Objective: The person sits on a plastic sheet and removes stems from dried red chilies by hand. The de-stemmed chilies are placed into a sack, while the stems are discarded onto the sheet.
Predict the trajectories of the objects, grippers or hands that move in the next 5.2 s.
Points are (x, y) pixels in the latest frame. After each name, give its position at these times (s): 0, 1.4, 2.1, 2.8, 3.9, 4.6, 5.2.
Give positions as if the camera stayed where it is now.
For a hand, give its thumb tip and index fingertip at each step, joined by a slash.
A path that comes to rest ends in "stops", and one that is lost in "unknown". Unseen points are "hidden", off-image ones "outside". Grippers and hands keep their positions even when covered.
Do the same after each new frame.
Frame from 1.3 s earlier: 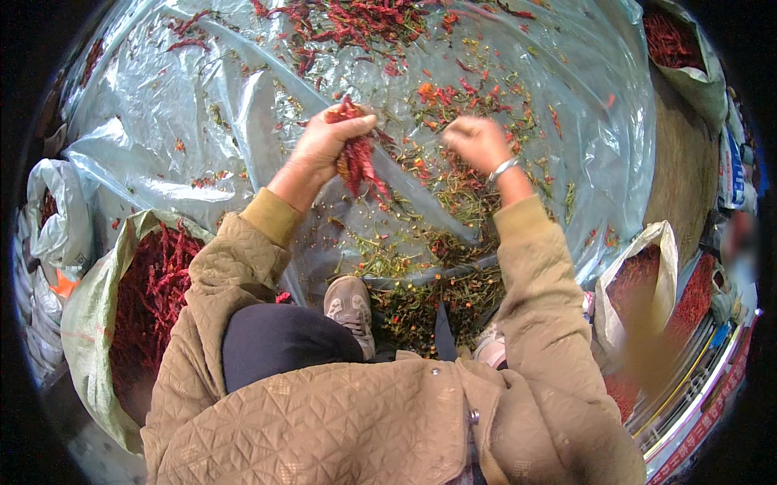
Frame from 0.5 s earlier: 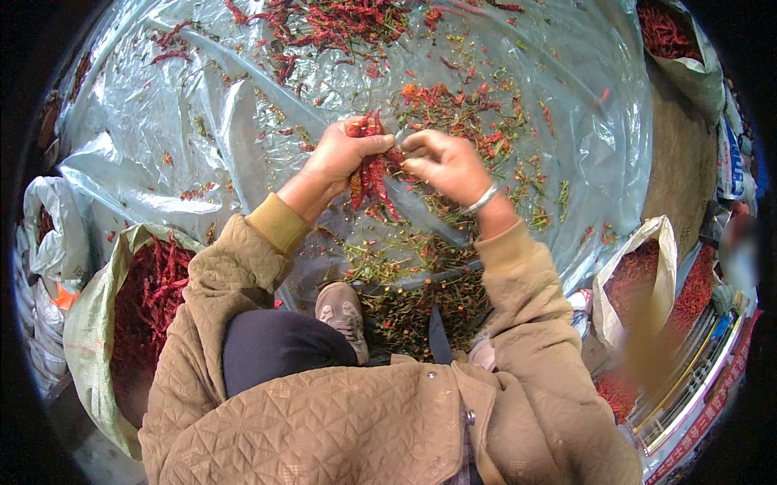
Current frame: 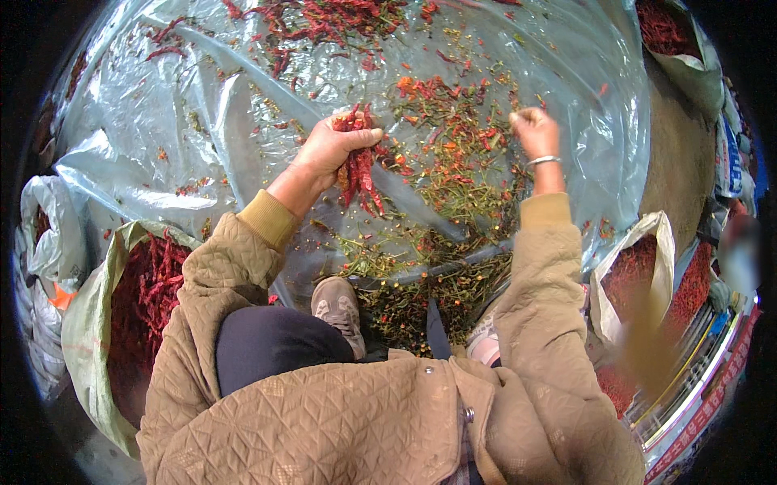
bunch of dried red chilies: hidden hidden hidden hidden (347, 6) (360, 68) (360, 160)
large pale green woven sack of chilies: (128, 325) (167, 334) (163, 327) (133, 331) stops
left hand: (384, 131)/(382, 124) (138, 405)/(132, 406) (143, 397)/(138, 397) (368, 107)/(382, 77) (365, 13)/(339, 21) (381, 64)/(382, 74) (363, 180)/(349, 169)
right hand: (511, 118)/(515, 119) (467, 103)/(466, 96) (398, 21)/(412, 19) (419, 112)/(429, 110) (383, 249)/(392, 244) (392, 66)/(396, 87) (367, 162)/(377, 167)

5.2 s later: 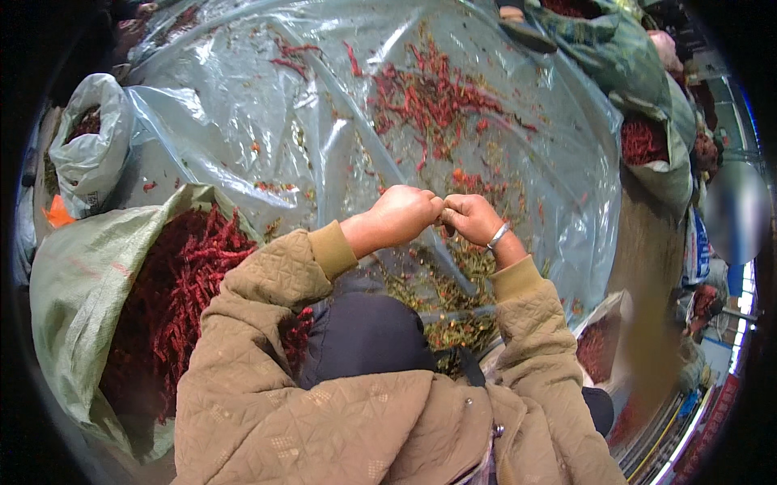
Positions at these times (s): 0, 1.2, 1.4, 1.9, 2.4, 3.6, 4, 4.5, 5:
bunch of dried red chilies: (437, 209) (437, 208) (438, 205) (415, 210) (407, 157) (413, 196) (364, 155) (360, 156) (355, 158)
loose pile of red chilies with stems: (431, 97) (431, 97) (431, 97) (431, 97) (431, 97) (431, 97) (431, 97) (449, 93) (444, 104)
left hand: (436, 222)/(430, 212) (453, 205)/(449, 203) (449, 209)/(444, 208) (435, 221)/(428, 220) (414, 167)/(408, 164) (424, 195)/(428, 194) (374, 157)/(375, 152) (370, 160)/(370, 158) (367, 162)/(367, 161)
right hand: (441, 211)/(443, 217) (452, 215)/(447, 222) (447, 219)/(446, 225) (437, 249)/(433, 246) (456, 237)/(454, 234) (494, 222)/(494, 220) (458, 145)/(457, 135) (475, 152)/(473, 141) (465, 122)/(471, 111)

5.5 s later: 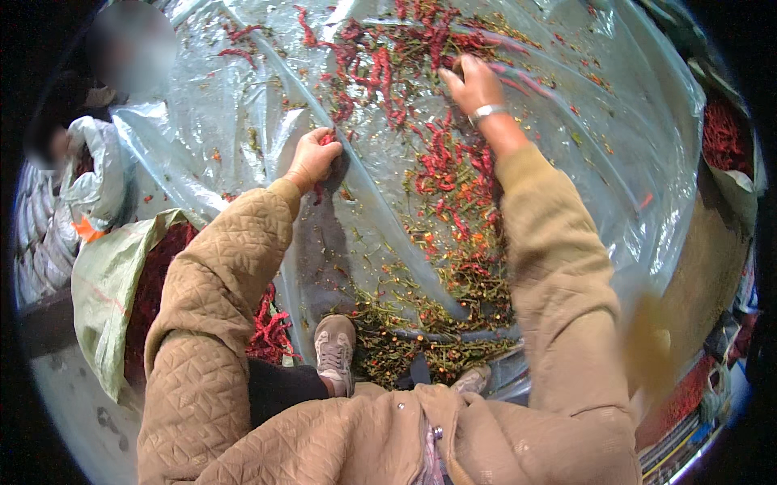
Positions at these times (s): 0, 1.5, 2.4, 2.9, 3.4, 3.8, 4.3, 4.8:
bunch of dried red chilies: (325, 142) (337, 140) (333, 142) (330, 139) (359, 119) (439, 211) (481, 269) (473, 335)
loose pile of red chilies with stems: (419, 97) (402, 96) (445, 144) (475, 168) (494, 189) stops
long dried red chili: (306, 28) (306, 28) (306, 28) (306, 28) (380, 123) (441, 165) hidden hidden
left hand: (336, 146)/(339, 140) (341, 145)/(336, 142) (340, 142)/(334, 143) (337, 143)/(335, 139) (373, 116)/(356, 109) (458, 202)/(449, 197) (482, 282)/(483, 263) (477, 351)/(475, 341)
right hand: (441, 77)/(457, 74) (319, 74)/(306, 62) (402, 69)/(420, 61) (448, 168)/(444, 143) (512, 219)/(514, 213) (476, 222)/(470, 219) (490, 280)/(500, 273) (487, 357)/(488, 348)

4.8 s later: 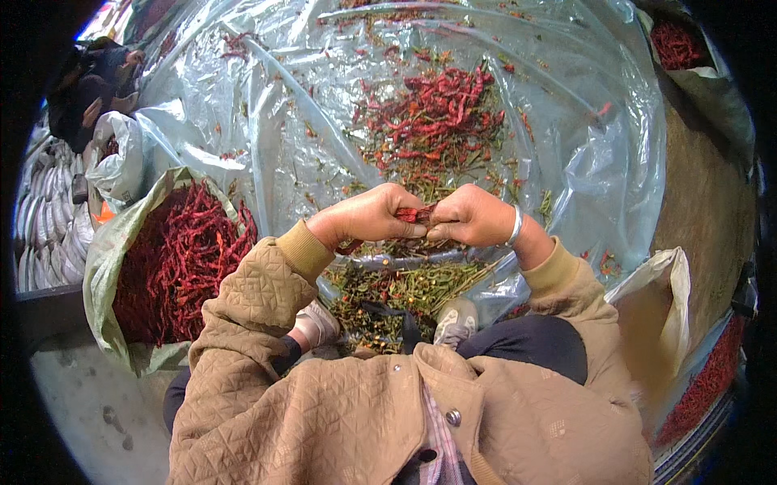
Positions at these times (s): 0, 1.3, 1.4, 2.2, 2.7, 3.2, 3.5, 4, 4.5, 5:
bunch of dried red chilies: (414, 216) (402, 200) (397, 203) (378, 215) (394, 204) (422, 170) (431, 193) (421, 206) (403, 207) (405, 205)
left hand: (423, 237)/(422, 230) (413, 174)/(416, 175) (405, 176)/(408, 177) (388, 185)/(386, 189) (404, 182)/(404, 186) (438, 147)/(434, 145) (451, 173)/(448, 168) (438, 182)/(438, 186) (414, 182)/(410, 187) (419, 179)/(416, 182)
right hand: (433, 239)/(435, 232) (441, 189)/(440, 190) (446, 182)/(446, 183) (427, 165)/(433, 162) (473, 114)/(485, 114) (448, 191)/(454, 190) (458, 146)/(459, 150) (443, 167)/(441, 170) (443, 231)/(446, 226) (480, 153)/(485, 155)

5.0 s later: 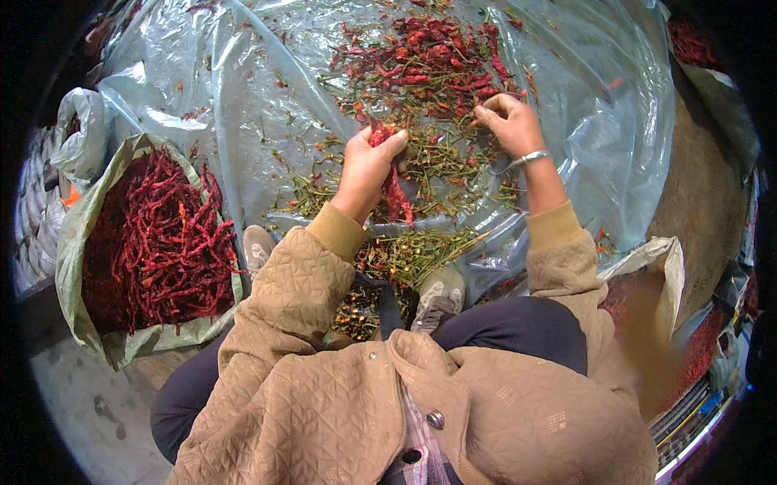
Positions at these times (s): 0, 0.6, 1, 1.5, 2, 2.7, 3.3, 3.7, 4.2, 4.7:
bunch of dried red chilies: (390, 164) (409, 189) (410, 179) (371, 184) (424, 143) (373, 164) (389, 161) (411, 160) (417, 143) (420, 143)
left hand: (407, 134)/(403, 137) (441, 184)/(440, 181) (438, 181)/(437, 175) (390, 160)/(389, 165) (445, 129)/(438, 118) (394, 138)/(386, 133) (402, 140)/(401, 135) (428, 135)/(423, 127) (434, 117)/(423, 101) (432, 117)/(422, 106)
right hand: (478, 108)/(483, 111) (448, 156)/(446, 160) (446, 157)/(444, 159) (491, 82)/(508, 87) (453, 137)/(460, 132) (440, 162)/(457, 160) (492, 97)/(490, 83) (507, 110)/(498, 104) (455, 140)/(456, 130) (456, 132)/(457, 136)

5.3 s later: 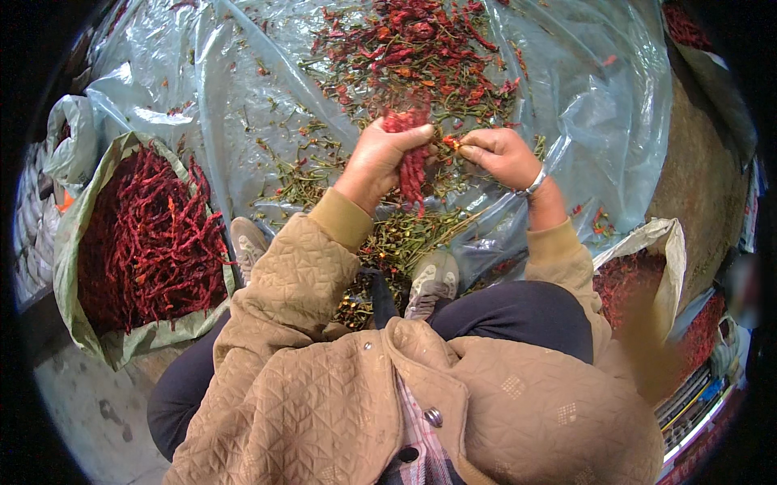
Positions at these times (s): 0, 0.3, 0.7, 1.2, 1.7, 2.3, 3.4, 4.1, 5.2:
bunch of dried red chilies: (410, 148) (428, 149) (421, 140) (357, 160) (379, 157) (350, 173) (416, 157) (136, 240) hidden
left hand: (427, 128)/(421, 121) (450, 135)/(445, 124) (441, 124)/(434, 113) (370, 144)/(365, 136) (385, 132)/(383, 126) (360, 147)/(353, 143) (433, 125)/(438, 125) (134, 247)/(124, 243) (93, 181)/(97, 160)
right hand: (463, 151)/(462, 150) (452, 150)/(462, 152) (451, 144)/(446, 155) (445, 162)/(459, 157) (458, 132)/(457, 127) (447, 167)/(443, 155) (458, 148)/(450, 154) (461, 118)/(465, 120) (475, 95)/(473, 83)

